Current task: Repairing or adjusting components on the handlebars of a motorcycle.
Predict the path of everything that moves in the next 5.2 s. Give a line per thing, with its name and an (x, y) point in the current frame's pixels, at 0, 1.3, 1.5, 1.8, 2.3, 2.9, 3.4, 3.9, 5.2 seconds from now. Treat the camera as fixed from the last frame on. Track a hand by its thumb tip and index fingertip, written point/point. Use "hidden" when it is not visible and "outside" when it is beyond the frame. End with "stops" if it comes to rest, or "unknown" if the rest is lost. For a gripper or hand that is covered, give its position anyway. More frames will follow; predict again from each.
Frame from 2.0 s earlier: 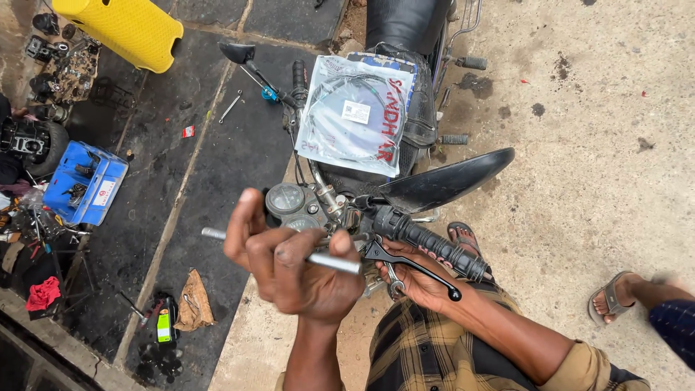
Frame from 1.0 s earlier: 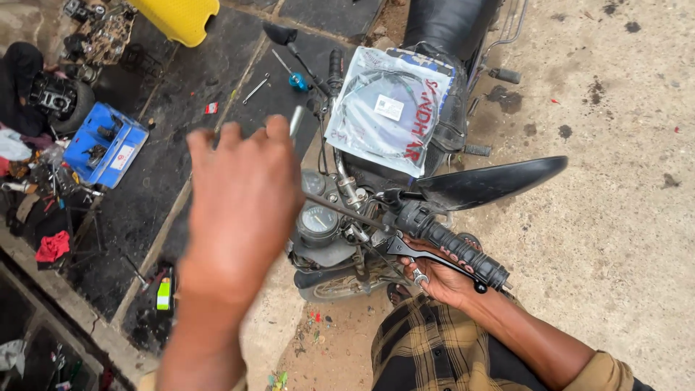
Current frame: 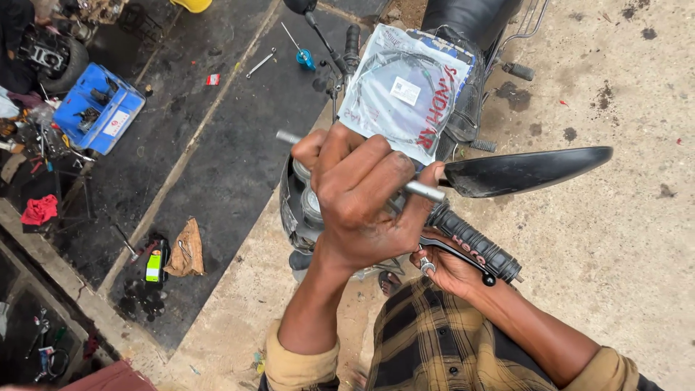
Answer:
T-handle socket wrench: (364, 169) (297, 172) (305, 169) (310, 152) (338, 160) (370, 167) (367, 170) (361, 176) (311, 185)
left hand: (430, 160)/(409, 170) (304, 173)/(324, 148) (305, 176)/(311, 161) (297, 171)/(323, 147) (307, 155)/(300, 116) (340, 158)/(334, 126) (339, 159)/(334, 122) (331, 167)/(329, 127) (294, 174)/(300, 143)
right hand: (427, 233)/(420, 233) (419, 232)/(412, 231) (418, 232)/(410, 230) (414, 237)/(405, 235) (438, 239)/(418, 237) (420, 239)/(418, 251) (424, 231)/(421, 230) (420, 224)/(416, 225) (420, 241)/(414, 242)

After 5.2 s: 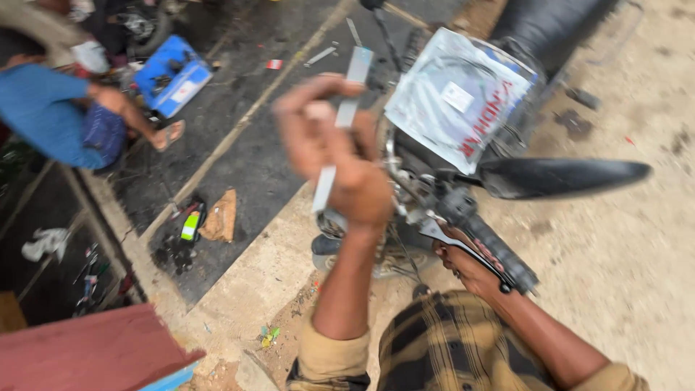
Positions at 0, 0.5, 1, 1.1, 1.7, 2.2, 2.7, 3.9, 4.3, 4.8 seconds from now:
T-handle socket wrench: (343, 130) (417, 276) (463, 288) (457, 287) (435, 295) (434, 296) (438, 297) (438, 295) (440, 301) (443, 302)
small silver spanner: hidden hidden (430, 242) (424, 238) (406, 234) (407, 237) (427, 243) (448, 227) (432, 244) (426, 242)
black clutch lever: (467, 250) (467, 250) (473, 242) (473, 243) (439, 243) (440, 242) (444, 241) (443, 239) (444, 240) (450, 239)
left hand: (330, 116)/(340, 90) (471, 261)/(475, 236) (529, 287)/(503, 247) (528, 289)/(494, 245) (477, 297)/(469, 280) (472, 298)/(463, 286) (473, 301)/(463, 286) (477, 295)/(465, 290) (480, 299)/(468, 289) (476, 301)/(474, 290)
right hand: (441, 236)/(435, 236) (435, 234)/(427, 233) (452, 219)/(445, 211) (450, 223)/(442, 216) (435, 228)/(427, 216) (437, 226)/(431, 217) (444, 224)/(438, 216) (451, 231)/(442, 221) (439, 235)/(437, 210) (443, 222)/(438, 204)

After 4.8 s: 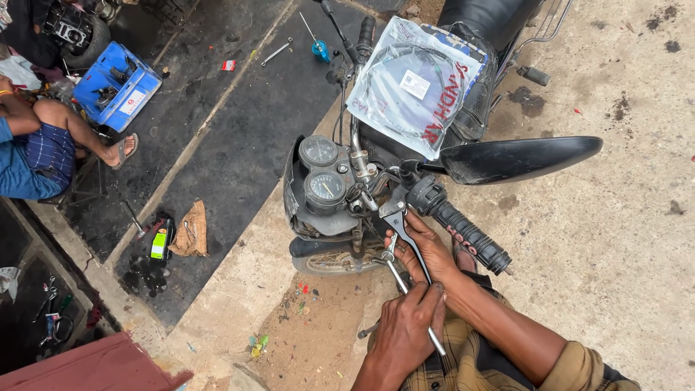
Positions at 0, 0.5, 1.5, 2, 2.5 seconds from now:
T-handle socket wrench: (410, 307) (410, 308) (397, 313) (305, 360) hidden
left hand: (441, 303)/(438, 291) (437, 308)/(438, 289) (429, 302)/(423, 282) (316, 341)/(314, 341) unknown
right hand: (406, 225)/(400, 207) (409, 222)/(400, 217) (406, 231)/(397, 225) (417, 230)/(408, 215) (408, 231)/(405, 210)

